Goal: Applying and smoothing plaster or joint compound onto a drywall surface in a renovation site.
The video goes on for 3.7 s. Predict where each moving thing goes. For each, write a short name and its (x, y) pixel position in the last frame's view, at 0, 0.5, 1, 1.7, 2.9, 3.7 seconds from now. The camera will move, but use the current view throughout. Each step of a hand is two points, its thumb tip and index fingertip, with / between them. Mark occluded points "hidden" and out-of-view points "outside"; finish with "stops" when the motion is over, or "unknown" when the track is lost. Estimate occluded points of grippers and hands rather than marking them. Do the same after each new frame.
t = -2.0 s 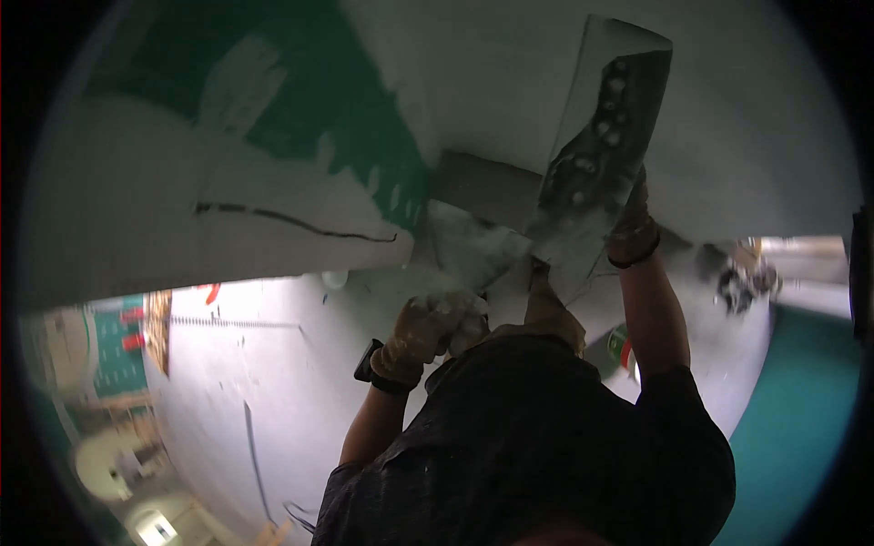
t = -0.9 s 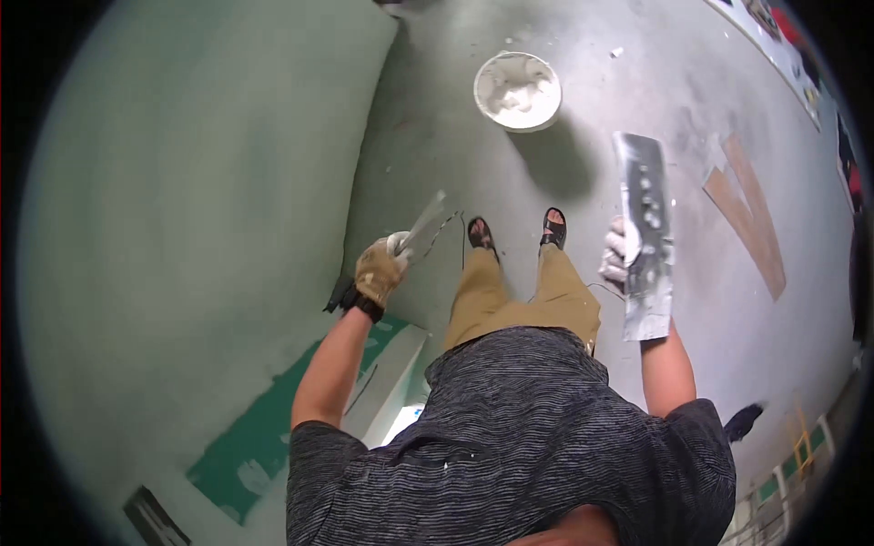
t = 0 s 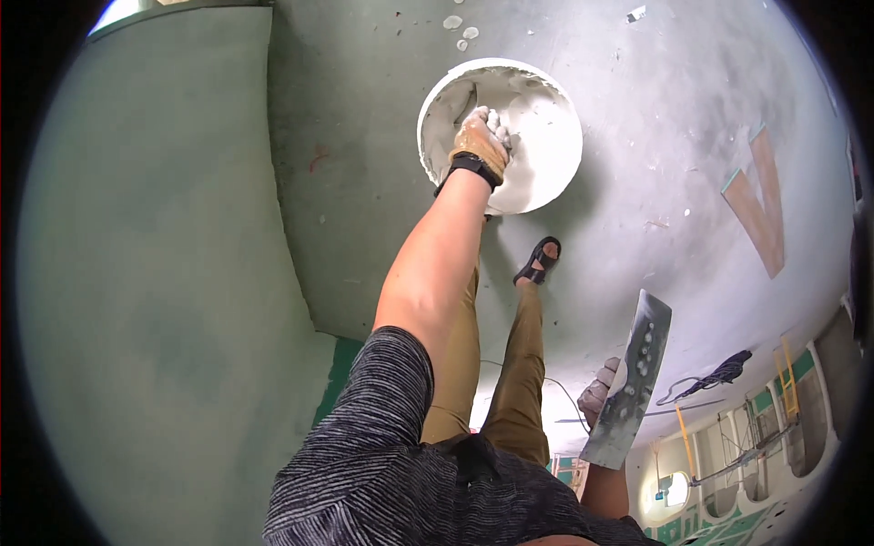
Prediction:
rectangular steel plastering trowel: (630, 379) (629, 391) (627, 344) (459, 494) (309, 418) (351, 310)
wide metal putty knife: (471, 106) (470, 128) (466, 306) (421, 481) (451, 432) (477, 406)
left hand: (481, 109)/(485, 111) (497, 133)/(508, 143) (493, 338)/(484, 328) (421, 480)/(408, 487) (454, 436)/(460, 436) (481, 405)/(481, 408)
right hand: (637, 368)/(629, 377) (635, 381)/(614, 378) (633, 356)/(615, 341) (438, 492)/(442, 488) (299, 414)/(321, 420) (351, 309)/(355, 310)

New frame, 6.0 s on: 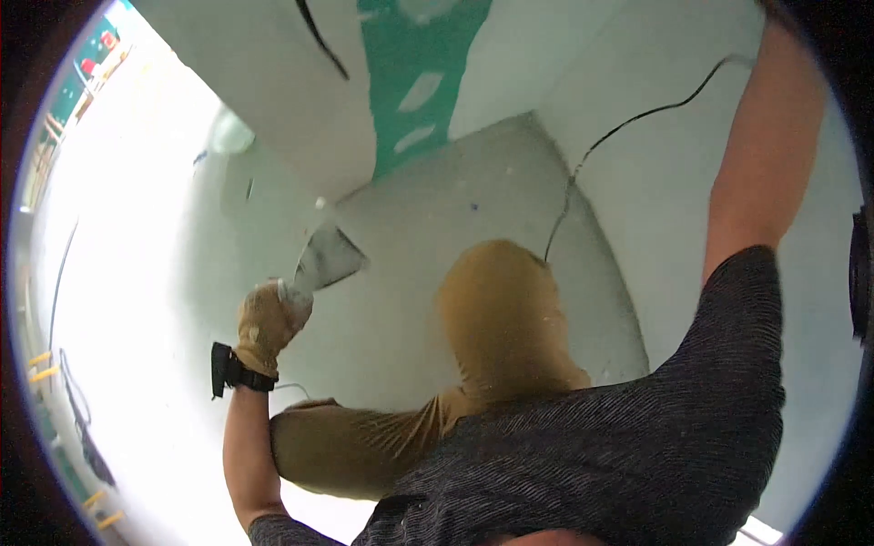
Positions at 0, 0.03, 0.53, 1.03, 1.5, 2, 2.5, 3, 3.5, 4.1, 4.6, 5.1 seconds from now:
rectangular steel plastering trowel: hidden hidden (423, 155) (414, 139) (457, 50) outside outside (555, 61) (566, 145) (596, 173) (588, 191) (511, 194)
wide metal putty knife: (325, 262) (338, 251) (280, 282) (287, 280) (316, 251) (316, 240) (297, 215) (406, 209) (541, 92) (352, 114) (403, 18) (324, 37)
thick black electrical cable: (317, 34) (317, 34) (317, 34) (317, 34) (317, 34) (317, 34) (317, 34) (317, 34) (317, 34) (317, 34) (317, 34) (162, 46)
left hand: (305, 299)/(292, 300) (320, 292)/(307, 291) (282, 314)/(267, 319) (288, 307)/(276, 313) (305, 297)/(288, 305) (307, 296)/(295, 304) (306, 276)/(299, 283) (395, 276)/(388, 295) (484, 129)/(490, 96) (344, 131)/(342, 96) (381, 63)/(355, 50) (334, 68)/(299, 49)
right hand: (772, 51)/(765, 43) (770, 53)/(763, 45) (419, 159)/(416, 155) (413, 142)/(407, 141) (477, 53)/(469, 54) unknown

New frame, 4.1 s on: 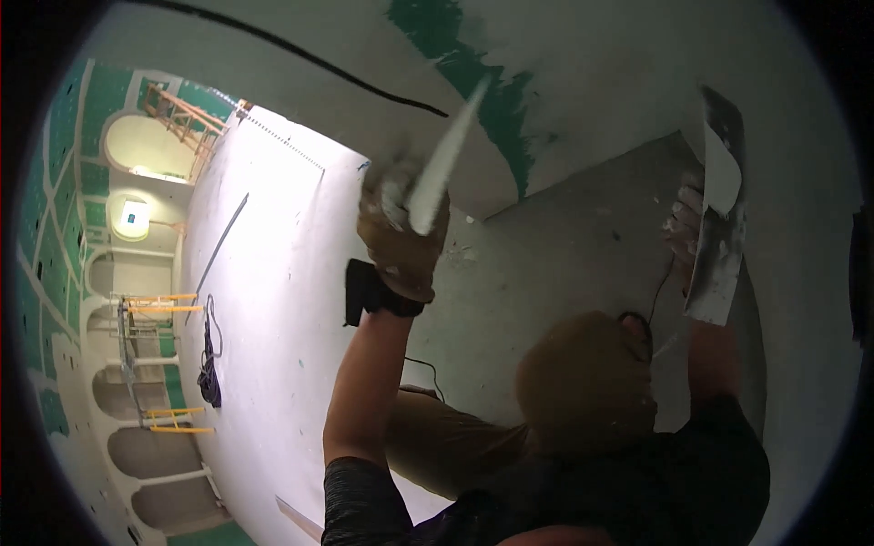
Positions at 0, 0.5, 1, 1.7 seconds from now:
rectangular steel plastering trowel: (720, 205) (716, 227) (656, 226) (527, 209)
wide metal putty knife: (444, 157) (456, 76) (399, 107) (189, 250)
thick black electrical cable: (300, 52) (300, 52) (303, 115) (254, 220)
left hand: (441, 170)/(431, 145) (448, 118)/(430, 109) (413, 128)/(385, 118) (255, 225)/(240, 201)
right hand: (746, 203)/(716, 184) (735, 219)/(710, 205) (660, 217)/(636, 208) (535, 216)/(538, 214)

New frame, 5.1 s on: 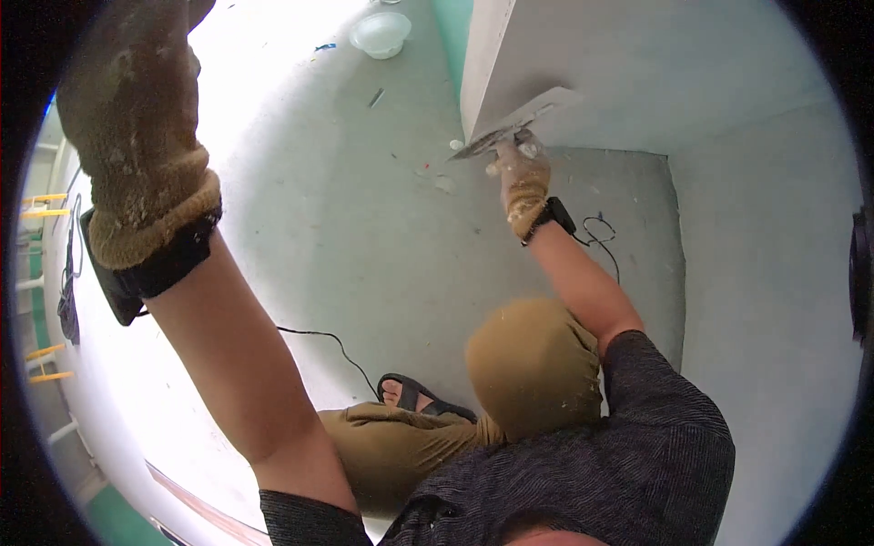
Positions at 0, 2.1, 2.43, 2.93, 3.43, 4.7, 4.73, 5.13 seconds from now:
rectangular steel plastering trowel: (511, 124) (506, 95) (485, 97) (495, 153) (513, 80) (743, 129) (740, 139) (709, 173)
wide metal putty knife: hidden hidden hidden hidden hidden (132, 80) (140, 81) (217, 98)
left hand: outside (163, 211)/(167, 153) (241, 145)/(236, 104) (225, 146)/(223, 110) (167, 179)/(163, 115) (205, 106)/(204, 63) (212, 105)/(210, 63) (219, 134)/(227, 87)
right hand: (500, 147)/(505, 141) (531, 115)/(528, 106) (456, 125)/(465, 115) (500, 161)/(497, 156) (531, 97)/(529, 94) (763, 142)/(758, 135) (751, 155)/(749, 149) (686, 178)/(684, 171)

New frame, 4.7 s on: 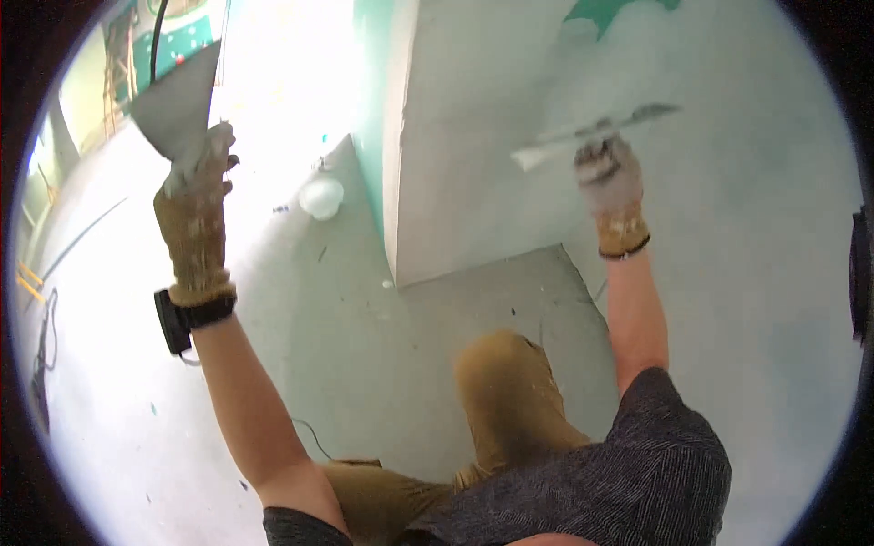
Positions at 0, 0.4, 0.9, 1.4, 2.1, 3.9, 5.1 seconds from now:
rectangular steel plastering trowel: (595, 132) (589, 177) (573, 218) (628, 210) outside outside outside
wide metal putty knife: (182, 112) (215, 158) (245, 275) (374, 223) (633, 287) (593, 434) (633, 456)
thick black electrical cable: (157, 34) (152, 40) outside stops
left hand: (222, 141)/(217, 129) (213, 179)/(221, 156) (253, 285)/(251, 291) (366, 243)/(363, 273) (619, 298)/(575, 318) (587, 475)/(537, 471) (623, 478)/(587, 493)
right hand: (610, 138)/(606, 135) (571, 191)/(570, 188) (578, 224)/(570, 226) (646, 231)/(632, 206) outside outside outside/(662, 535)

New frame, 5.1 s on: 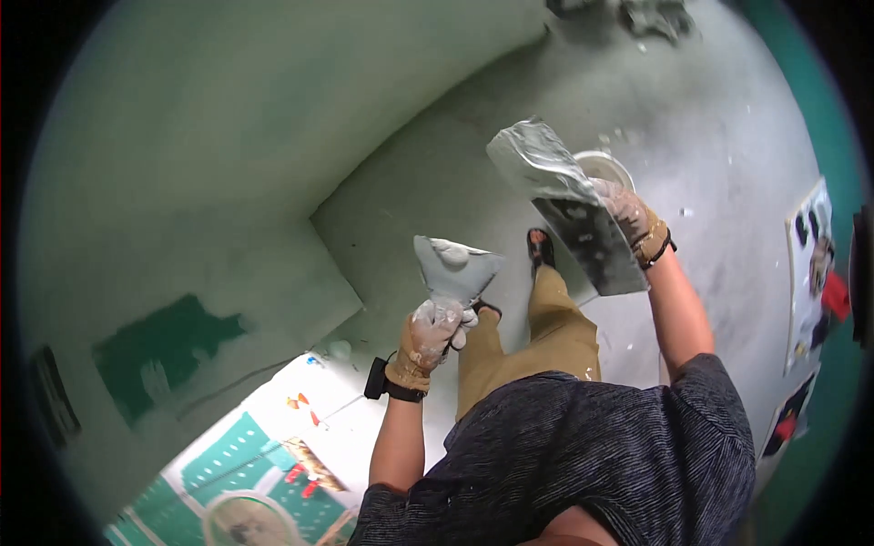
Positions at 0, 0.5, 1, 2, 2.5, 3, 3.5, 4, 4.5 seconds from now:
rectangular steel plastering trowel: (569, 207) (377, 326) (332, 291) (271, 274) (246, 270) (217, 296) (280, 320) (213, 283) (131, 325)
wide metal putty knife: (455, 273) (421, 336) (295, 387) (402, 410) (540, 458) (494, 431) (453, 437) (456, 410) (464, 378)
left hand: (457, 304)/(465, 316) (394, 358)/(407, 351) (330, 425)/(331, 412) (415, 421)/(414, 419) (570, 431)/(571, 435) (493, 402)/(492, 405) (464, 426)/(468, 429) (467, 401)/(470, 400) (461, 360)/(458, 356)
right hand: (586, 206)/(560, 187) (412, 304)/(363, 276) (339, 291)/(329, 276) (262, 275)/(267, 286) (245, 261)/(245, 271) (223, 305)/(227, 301) (280, 307)/(280, 308) (212, 280)/(215, 278) (124, 316)/(126, 317)

